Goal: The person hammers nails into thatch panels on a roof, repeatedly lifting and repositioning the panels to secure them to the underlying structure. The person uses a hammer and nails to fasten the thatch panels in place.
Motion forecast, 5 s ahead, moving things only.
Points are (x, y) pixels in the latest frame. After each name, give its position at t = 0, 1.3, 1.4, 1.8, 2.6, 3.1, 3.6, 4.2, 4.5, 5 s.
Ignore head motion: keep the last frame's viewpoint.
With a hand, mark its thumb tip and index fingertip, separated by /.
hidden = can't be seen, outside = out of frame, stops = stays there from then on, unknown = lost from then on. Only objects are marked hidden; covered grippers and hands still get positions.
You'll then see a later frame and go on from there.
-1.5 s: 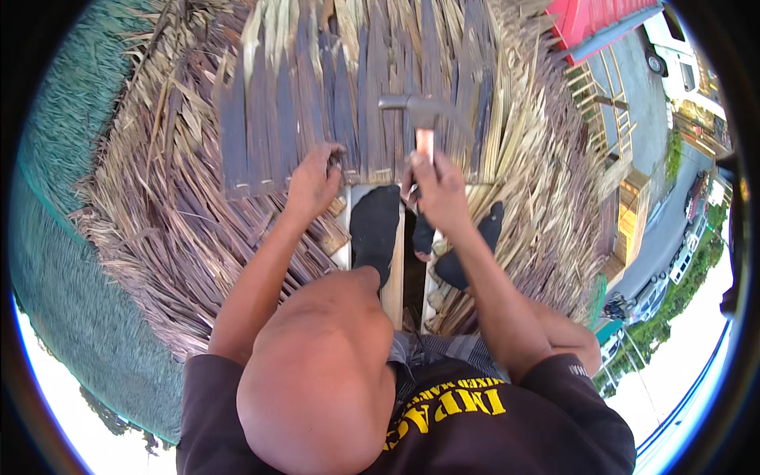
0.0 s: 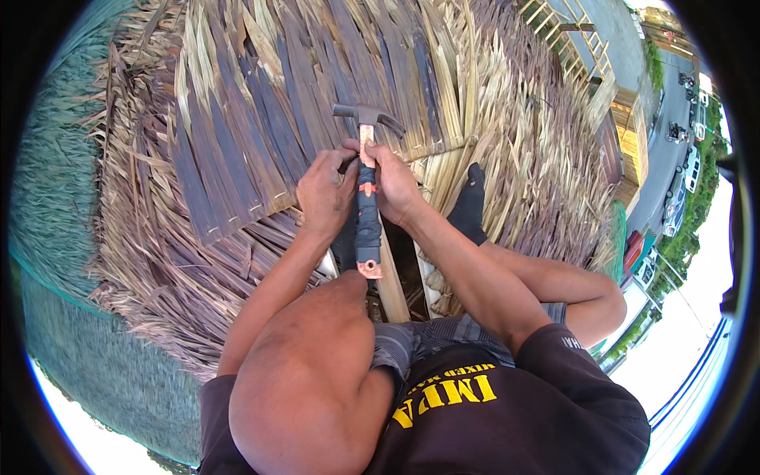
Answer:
claw hammer with black-taped wooden handle: (367, 152) (378, 188) (375, 189) (371, 168) (426, 116) (278, 465) (291, 458) outside hidden (365, 105)
small bunch of nails: hidden hidden hidden hidden hidden hidden hidden outside outside (336, 141)
left hand: (356, 164)/(349, 155) (344, 177)/(340, 166) (342, 178)/(340, 167) (321, 167)/(327, 147) (279, 161)/(284, 142) (315, 412)/(317, 395) (323, 373)/(312, 362) outside outside/(376, 330) (323, 147)/(329, 135)
right hand: (368, 144)/(343, 145) (390, 219)/(374, 176) (388, 222)/(372, 176) (385, 206)/(375, 160) (441, 162)/(434, 99) (315, 466)/(252, 457) (333, 459)/(271, 449) outside outside/(531, 445) (352, 139)/(367, 137)

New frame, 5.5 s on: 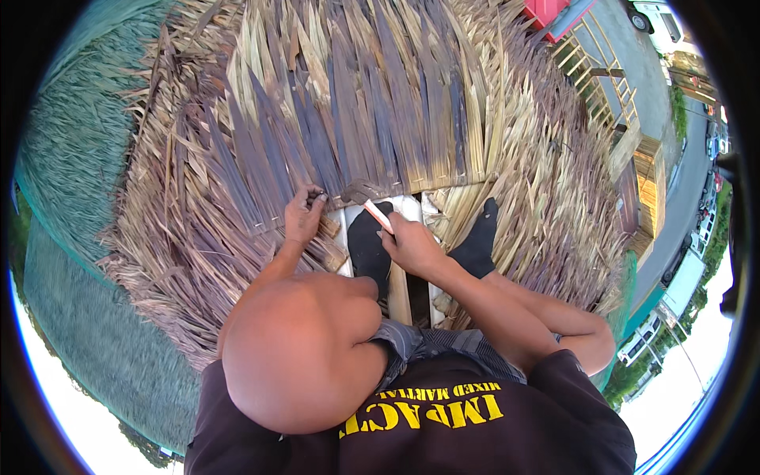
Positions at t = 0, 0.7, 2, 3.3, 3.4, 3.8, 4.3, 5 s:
claw hammer with black-taped wooden handle: (379, 216) (376, 203) (364, 224) (381, 238) (360, 219) (358, 220) (375, 200) (380, 199)
left hand: (322, 195)/(320, 189) (334, 209)/(331, 200) (335, 214)/(332, 202) (319, 202)/(322, 191) (318, 198)/(320, 186) (320, 216)/(314, 200) (325, 215)/(320, 199) (323, 208)/(322, 202)
right hand: (382, 233)/(395, 226) (383, 222)/(393, 215) (374, 236)/(383, 229) (368, 233)/(372, 219) (378, 233)/(383, 222) (373, 236)/(380, 224) (369, 221)/(380, 216) (370, 217)/(380, 224)

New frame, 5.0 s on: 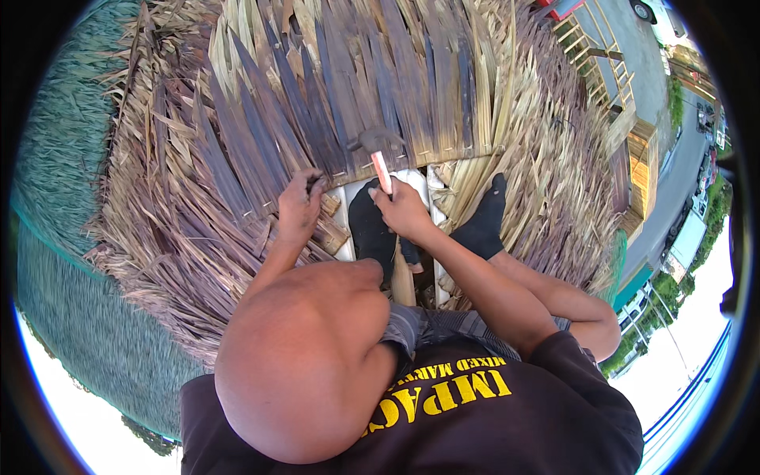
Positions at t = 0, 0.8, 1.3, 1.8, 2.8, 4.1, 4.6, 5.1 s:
claw hammer with black-taped wooden handle: (382, 172) (374, 219) (376, 160) (597, 41) (560, 327) (426, 451) (470, 437) (479, 421)
left hand: (320, 184)/(319, 176) (316, 180)/(322, 160) (311, 179)/(318, 155) (576, 18)/(587, 12) (552, 307)/(554, 297) (552, 361)/(553, 354) (468, 423)/(466, 418) (493, 414)/(491, 409)
right hand: (372, 193)/(382, 199) (375, 219)/(386, 210) (376, 175)/(389, 169) (579, 25)/(584, 36) (546, 355)/(544, 344) (426, 453)/(424, 450) (467, 436)/(468, 433) (476, 419)/(481, 424)

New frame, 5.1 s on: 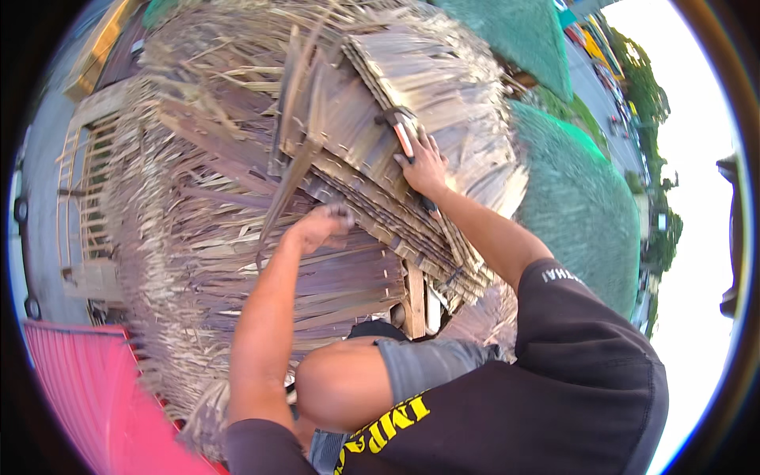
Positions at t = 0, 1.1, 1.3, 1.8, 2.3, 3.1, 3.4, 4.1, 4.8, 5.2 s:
claw hammer with black-taped wooden handle: (404, 140) (418, 107) (401, 45) (168, 415) (241, 432) (252, 392) (254, 390) (258, 404) (258, 408) (254, 399)
single palm-leaf thatch panel: hidden (462, 93) (351, 39) (151, 433) (266, 466) (269, 423) (275, 439) stops
stack of palm-leaf thatch panels: (442, 137) (489, 148) (489, 148) (489, 148) hidden hidden hidden hidden hidden hidden
left hand: (349, 219)/(348, 215) (317, 200)/(310, 190) (272, 207)/(260, 200) outside/(206, 472) (292, 453)/(293, 453) (310, 420)/(311, 420) (293, 414)/(293, 414) (266, 392)/(266, 393) (272, 392)/(263, 398) (287, 397)/(272, 403)
right hand: (399, 157)/(410, 125) (427, 132)/(423, 108) (422, 71)/(413, 52) (156, 392)/(156, 428) (247, 428)/(242, 425) (259, 389)/(256, 383) (260, 387)/(255, 380) (266, 399)/(261, 393) (265, 403)/(259, 398) (262, 394)/(257, 386)

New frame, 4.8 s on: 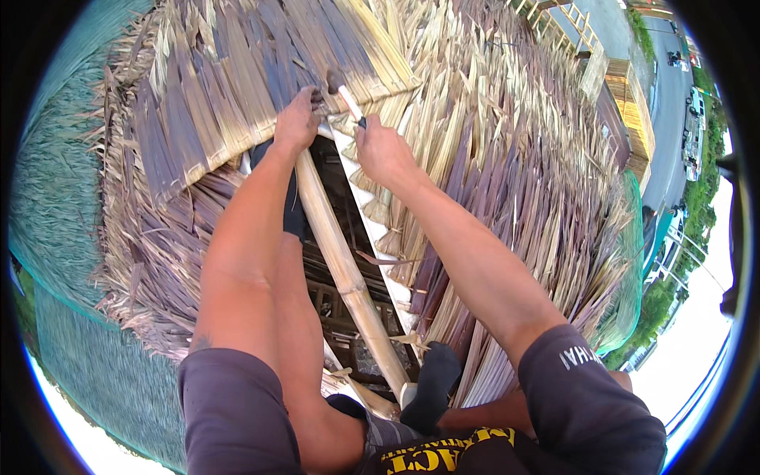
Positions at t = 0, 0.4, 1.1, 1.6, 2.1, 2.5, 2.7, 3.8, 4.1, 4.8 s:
claw hammer with black-taped wooden handle: (350, 103) (367, 106) outside outside outside outside outside hidden outside (293, 304)
left hand: (320, 118)/(316, 90) (299, 143)/(299, 102) outside (381, 435)/(378, 430) (377, 450)/(372, 445) outside outside outside unknown
right hand: (356, 131)/(371, 125) (373, 139)/(388, 137) outside outside/(336, 469) outside outside outside unknown

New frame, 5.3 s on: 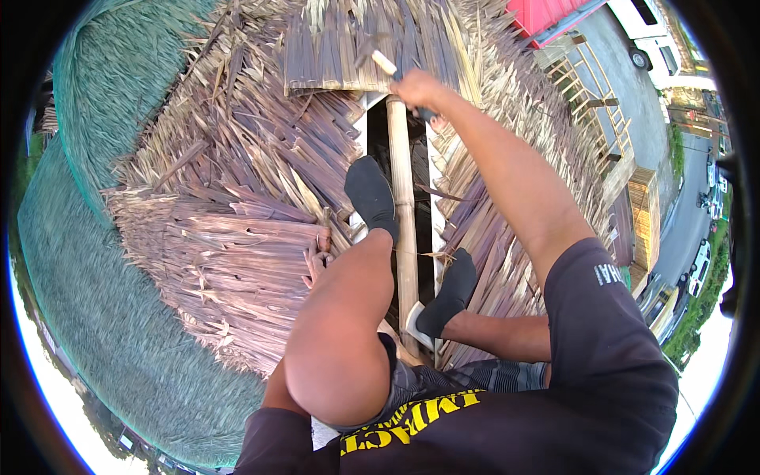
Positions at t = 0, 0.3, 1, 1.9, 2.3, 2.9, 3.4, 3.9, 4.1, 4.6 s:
claw hammer with black-taped wooden handle: (386, 64) (382, 75) (512, 10) (384, 84) (383, 97) (421, 100) (456, 101) (455, 104) (479, 83) (446, 109)
left hand: (360, 197)/(365, 198) (371, 169)/(377, 171) (366, 120)/(363, 118) (361, 98)/(357, 95) (358, 102)/(354, 97) (335, 108)/(348, 90) (335, 101)/(349, 90) (336, 97)/(352, 87) (334, 99)/(352, 88) (341, 92)/(359, 82)
right hand: (385, 91)/(402, 103) (385, 97)/(396, 109) (522, 34)/(536, 38) (390, 109)/(400, 107) (392, 119)/(402, 118) (417, 121)/(427, 126) (448, 120)/(454, 127) (451, 121)/(456, 127) (463, 107)/(466, 113) (443, 126)/(449, 134)

